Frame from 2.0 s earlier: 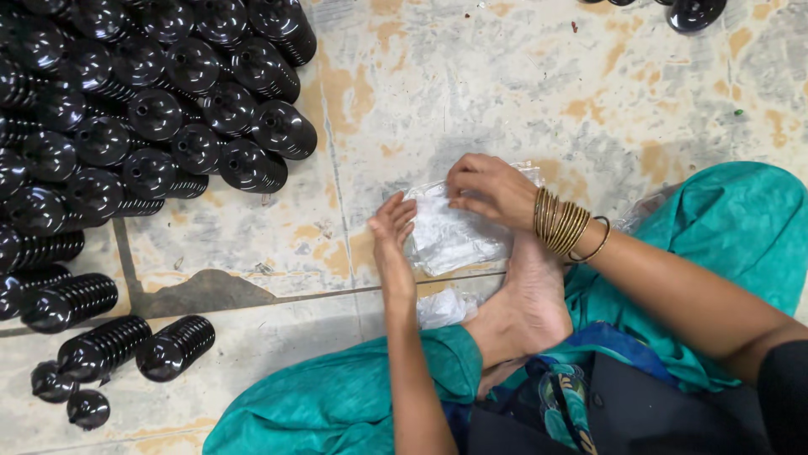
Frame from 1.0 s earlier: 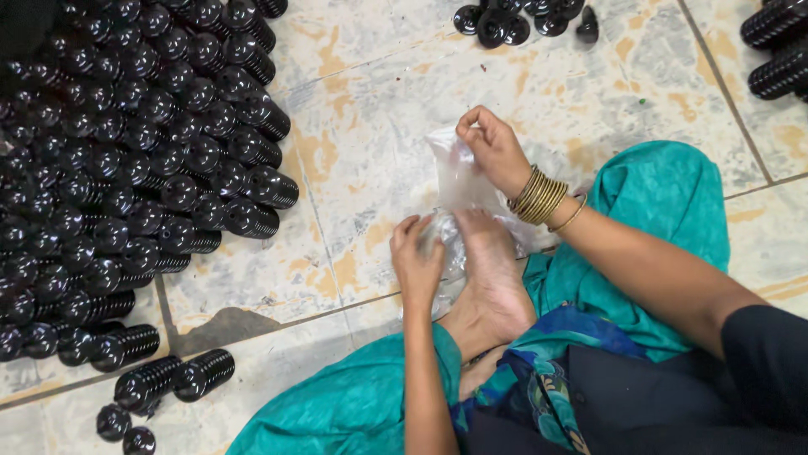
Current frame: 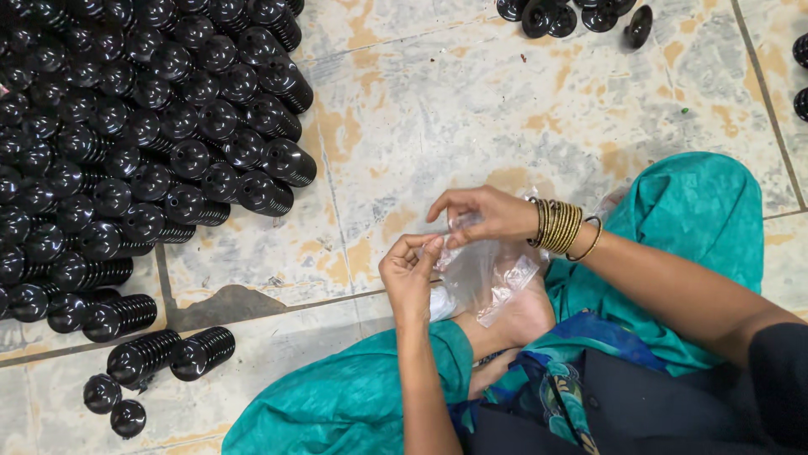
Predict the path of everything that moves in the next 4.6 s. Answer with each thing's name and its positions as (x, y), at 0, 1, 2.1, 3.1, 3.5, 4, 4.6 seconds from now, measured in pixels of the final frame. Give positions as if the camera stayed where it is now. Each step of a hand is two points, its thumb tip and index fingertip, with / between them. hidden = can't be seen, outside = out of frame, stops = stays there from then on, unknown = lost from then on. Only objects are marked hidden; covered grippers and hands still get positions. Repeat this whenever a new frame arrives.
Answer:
clear plastic bag: (486, 272) (478, 283) (436, 239) (350, 188) (430, 221) (419, 240) (436, 277)
stack of black plastic discs: (289, 162) (289, 162) (289, 162) (346, 186) (424, 219) (418, 235) (439, 283)
left hand: (440, 239)/(437, 235) (439, 235)/(443, 239) (389, 214)/(391, 225) (336, 196)/(339, 198) (401, 207)/(403, 212) (393, 229)/(394, 234) (402, 260)/(400, 259)
right hand: (454, 244)/(441, 228) (455, 241)/(452, 234) (437, 212)/(431, 211) (323, 171)/(304, 172) (446, 228)/(418, 200) (441, 226)/(419, 213) (447, 234)/(431, 226)

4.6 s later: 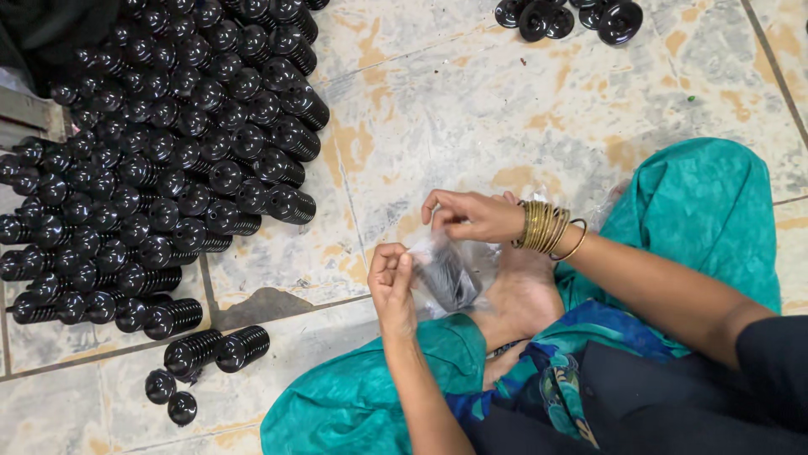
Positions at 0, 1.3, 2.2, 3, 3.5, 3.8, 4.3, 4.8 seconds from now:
clear plastic bag: (442, 272) (436, 243) (439, 252) (423, 266) (459, 259) (416, 262) (431, 256) (442, 264)
stack of black plastic discs: (447, 278) (446, 236) (445, 262) (425, 270) (461, 266) (416, 262) (432, 255) (444, 266)
left hand: (409, 256)/(407, 256) (433, 255)/(395, 225) (413, 253)/(415, 253) (386, 250)/(400, 260) (421, 250)/(430, 266) (388, 254)/(394, 253) (414, 243)/(422, 247) (425, 249)/(431, 256)
right hand: (451, 231)/(436, 225) (443, 235)/(436, 230) (465, 243)/(452, 221) (445, 248)/(439, 246) (443, 226)/(442, 228) (447, 280)/(445, 278) (441, 268)/(430, 262) (438, 254)/(438, 248)

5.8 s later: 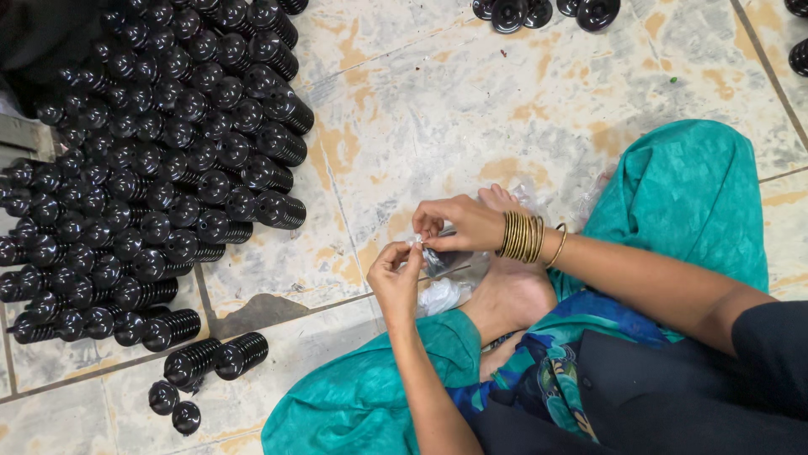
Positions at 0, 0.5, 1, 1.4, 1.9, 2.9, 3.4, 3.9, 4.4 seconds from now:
stack of black plastic discs: (438, 255) (427, 250) (423, 246) (429, 241) (428, 246) (439, 260) (436, 256) stops
left hand: (417, 244)/(417, 247) (414, 242)/(409, 238) (414, 241)/(413, 242) (418, 238)/(415, 237) (400, 237)/(400, 232) (424, 246)/(415, 235) (423, 249)/(419, 251) stops

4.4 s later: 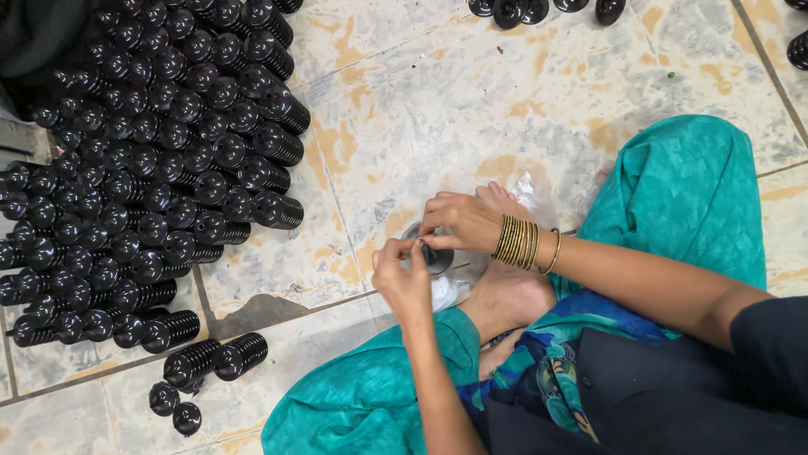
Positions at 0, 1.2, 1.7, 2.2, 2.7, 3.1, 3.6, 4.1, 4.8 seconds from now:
clear plastic bag: (431, 250) (419, 239) (423, 258) (447, 250) (436, 247) (439, 249) (452, 251) (436, 240) (433, 240)
stack of black plastic discs: (431, 250) (419, 239) (434, 246) (448, 252) (436, 248) (439, 249) (454, 251) (436, 240) (433, 240)
left hand: (417, 245)/(413, 248) (405, 250)/(404, 241) (417, 247)/(420, 248) (430, 247)/(428, 244) stops
right hand: (428, 245)/(428, 236) (436, 236)/(441, 229) (435, 267)/(427, 259) (435, 241)/(432, 233) (439, 244)/(426, 226) (442, 245)/(436, 238) (436, 243)/(433, 239) (440, 242)/(431, 231) (434, 247)/(437, 233)

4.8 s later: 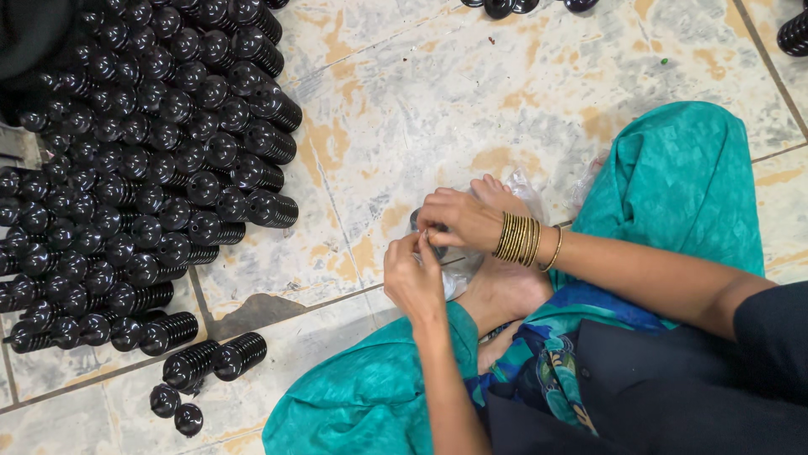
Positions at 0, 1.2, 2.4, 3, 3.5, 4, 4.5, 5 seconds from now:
clear plastic bag: (428, 234) (431, 235) (433, 236) (430, 228) (520, 128) hidden hidden hidden
stack of black plastic discs: (428, 234) (431, 235) (433, 236) (430, 228) (518, 131) hidden hidden hidden
left hand: (424, 238)/(420, 237) (424, 233)/(424, 233) (422, 232)/(423, 231) (414, 235)/(412, 233) (480, 215)/(469, 205) (515, 219)/(496, 203) (438, 324)/(415, 300) (471, 223)/(471, 195)
right hand: (429, 241)/(431, 227) (436, 229)/(440, 222) (439, 234)/(440, 225) (445, 236)/(448, 226) (551, 121)/(545, 114) outside (685, 192)/(676, 160) (644, 235)/(636, 205)

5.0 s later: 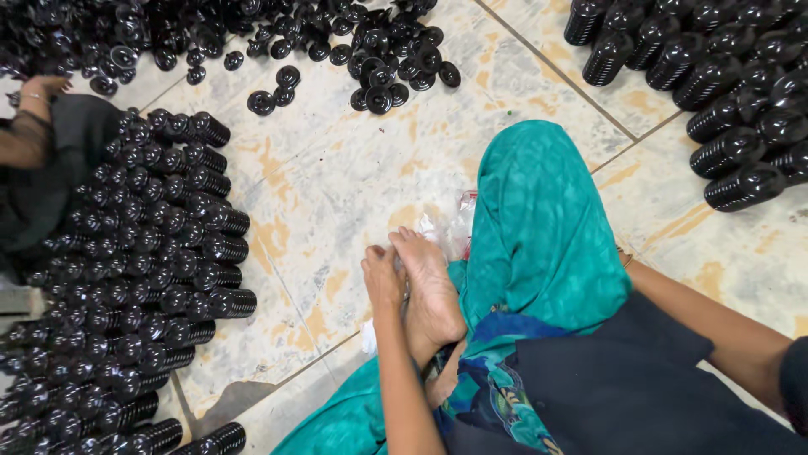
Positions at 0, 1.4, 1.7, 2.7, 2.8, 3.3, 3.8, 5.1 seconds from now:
bundle of clear plastic bags: (423, 246) (355, 322) (182, 365) outside outside (268, 427) (275, 382) (405, 306)
stack of black plastic discs: (217, 442) (217, 442) (217, 442) (217, 442) (217, 442) (227, 413) (231, 372) (364, 242)
left hand: (403, 271)/(397, 248) (343, 295)/(319, 284) (169, 321)/(137, 302) outside outside (228, 401)/(215, 428) (252, 353)/(228, 377) (339, 280)/(336, 264)
right hand: (544, 244)/(532, 221) (508, 191)/(493, 176) (516, 190)/(501, 176) (507, 176)/(500, 163) (508, 175)/(502, 164) (517, 179)/(513, 165) (499, 175)/(501, 163) (381, 263)/(363, 246)

